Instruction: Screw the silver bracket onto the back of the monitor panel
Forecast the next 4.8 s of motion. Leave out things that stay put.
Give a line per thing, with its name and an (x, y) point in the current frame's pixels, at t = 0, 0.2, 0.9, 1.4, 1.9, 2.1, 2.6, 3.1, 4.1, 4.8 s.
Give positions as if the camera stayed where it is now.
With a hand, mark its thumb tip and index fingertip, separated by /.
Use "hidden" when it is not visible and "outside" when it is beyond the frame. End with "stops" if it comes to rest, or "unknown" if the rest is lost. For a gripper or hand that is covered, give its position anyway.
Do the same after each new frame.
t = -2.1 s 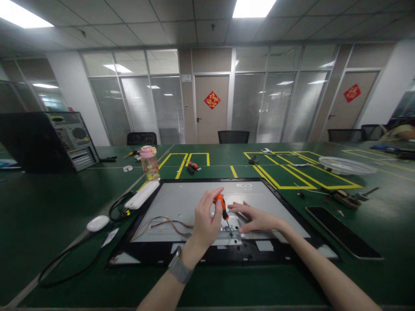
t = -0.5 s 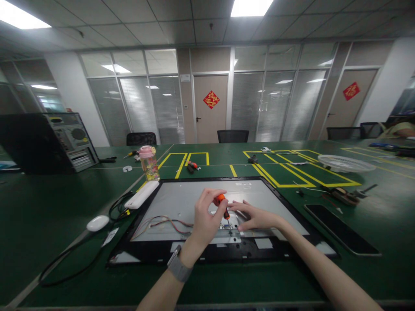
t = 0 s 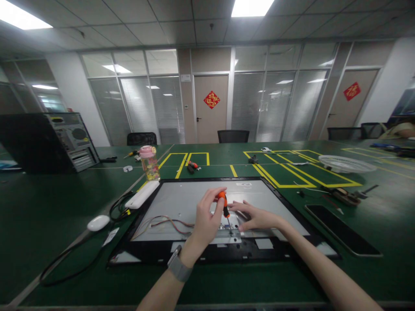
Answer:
left hand: (223, 199)/(228, 192) (224, 198)/(228, 194) (234, 195)/(237, 192) (224, 192)/(227, 190) (222, 191)/(227, 186) (225, 193)/(228, 186) (226, 197)/(228, 190) (226, 197)/(229, 191) (222, 195)/(228, 191) (231, 201)/(232, 197)

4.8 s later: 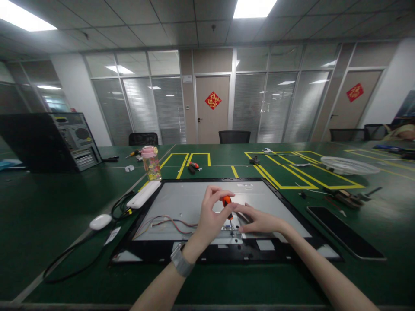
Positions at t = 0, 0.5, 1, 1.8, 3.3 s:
left hand: (232, 201)/(233, 197) (227, 197)/(232, 193) (225, 194)/(231, 187) (222, 194)/(231, 192) (225, 195)/(229, 190)

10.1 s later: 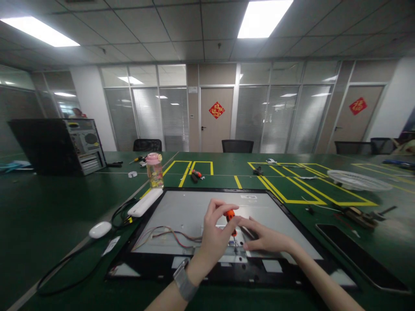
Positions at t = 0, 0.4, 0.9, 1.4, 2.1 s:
left hand: (234, 214)/(236, 208) (230, 211)/(234, 209) (229, 210)/(234, 205) (225, 207)/(233, 201) (232, 213)/(235, 208)

